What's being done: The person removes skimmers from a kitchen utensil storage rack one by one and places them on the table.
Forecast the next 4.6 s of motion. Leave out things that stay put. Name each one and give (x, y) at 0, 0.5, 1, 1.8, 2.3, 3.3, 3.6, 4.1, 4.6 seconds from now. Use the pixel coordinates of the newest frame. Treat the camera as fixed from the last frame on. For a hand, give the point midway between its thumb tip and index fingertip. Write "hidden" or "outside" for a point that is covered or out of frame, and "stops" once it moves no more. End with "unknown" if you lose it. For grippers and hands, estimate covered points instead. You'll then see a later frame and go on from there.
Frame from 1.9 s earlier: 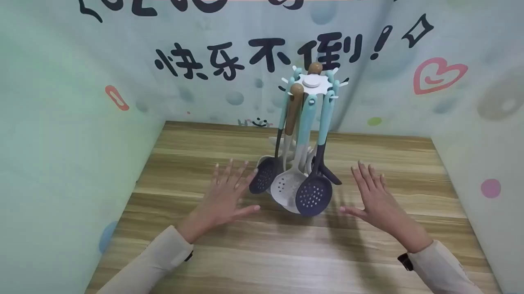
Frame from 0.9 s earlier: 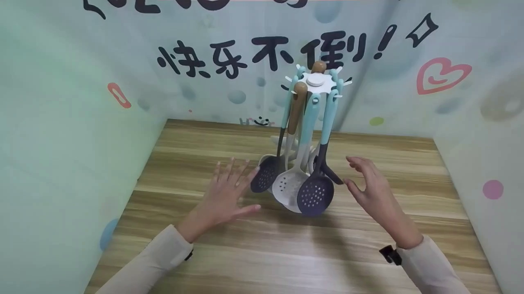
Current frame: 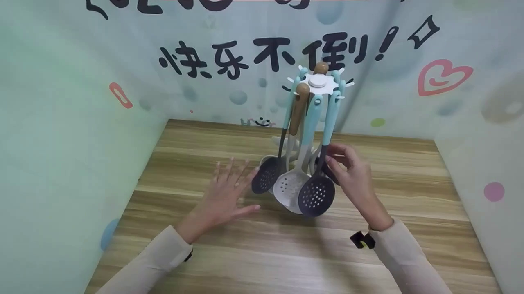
left hand: (257, 182) (256, 183) (257, 182) (256, 182) (258, 182) (262, 179) (265, 178) (279, 165) (294, 160)
right hand: (326, 146) (322, 144) (316, 141) (306, 138) (305, 140) (300, 145) stops

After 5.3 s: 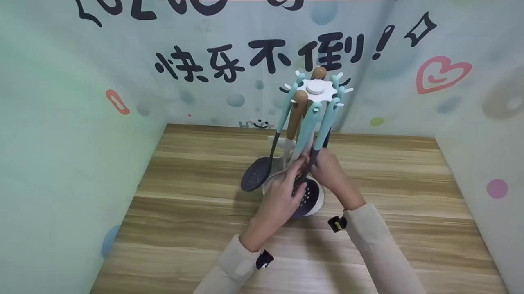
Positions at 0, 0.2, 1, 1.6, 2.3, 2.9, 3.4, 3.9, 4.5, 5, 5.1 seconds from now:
dark navy skimmer with teal handle: (310, 164) (311, 164) (316, 168) (319, 169) (311, 171) (295, 173) (270, 170) (252, 171) (243, 176) (247, 183) (249, 184)
left hand: (303, 165) (304, 163) (312, 167) (314, 169) (307, 172) (292, 175) (269, 172) (252, 172) (241, 173) (244, 179) (247, 180)

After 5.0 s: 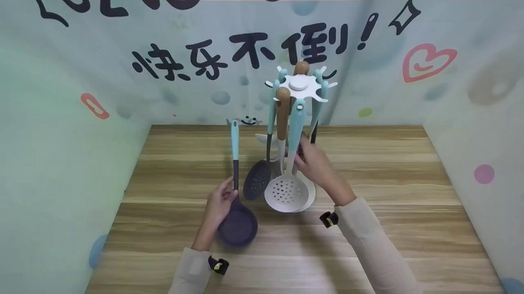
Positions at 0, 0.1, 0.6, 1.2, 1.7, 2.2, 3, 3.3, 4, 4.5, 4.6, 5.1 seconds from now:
left hand: (234, 179) (236, 179) (241, 180) (241, 182) (239, 186) (237, 183) (240, 161) (249, 151) (280, 158) (291, 158) stops

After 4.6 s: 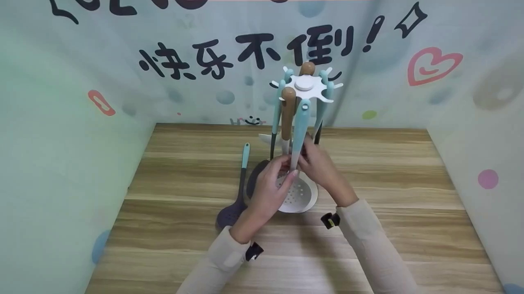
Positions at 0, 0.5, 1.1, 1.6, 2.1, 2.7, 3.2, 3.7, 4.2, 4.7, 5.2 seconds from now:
white skimmer with teal handle: (294, 162) (295, 163) (296, 165) (296, 165) (295, 166) (291, 168) (285, 169) (277, 171) (271, 179) (260, 185) (242, 184)
left hand: (294, 158) (295, 160) (295, 163) (296, 164) (296, 165) (292, 167) (286, 168) (280, 170) (272, 178) (262, 184) (246, 181)

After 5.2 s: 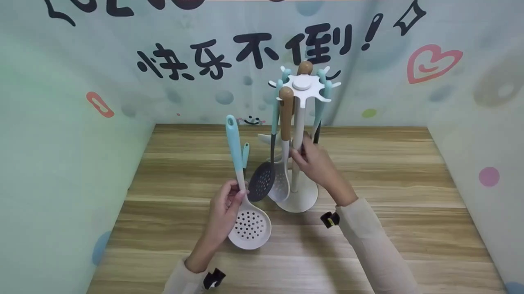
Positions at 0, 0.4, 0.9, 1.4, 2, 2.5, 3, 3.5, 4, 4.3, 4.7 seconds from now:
white skimmer with teal handle: (242, 185) (228, 182) (214, 178) (205, 176) (199, 176) (200, 177) (202, 179) (206, 181) (209, 182) stops
left hand: (245, 181) (231, 178) (216, 173) (206, 169) (199, 167) (200, 168) (202, 168) (206, 169) (208, 171) stops

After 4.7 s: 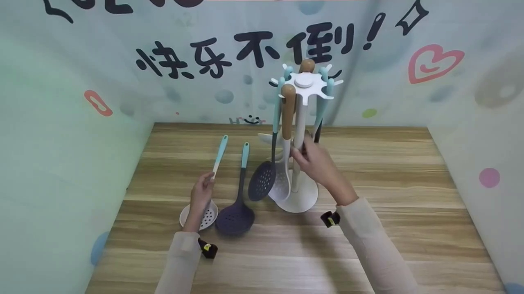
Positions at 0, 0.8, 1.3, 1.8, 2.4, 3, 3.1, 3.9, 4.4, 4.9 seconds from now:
left hand: (212, 171) (215, 174) (217, 176) (220, 178) (222, 175) (233, 158) (236, 156) (271, 162) (283, 163) (290, 160)

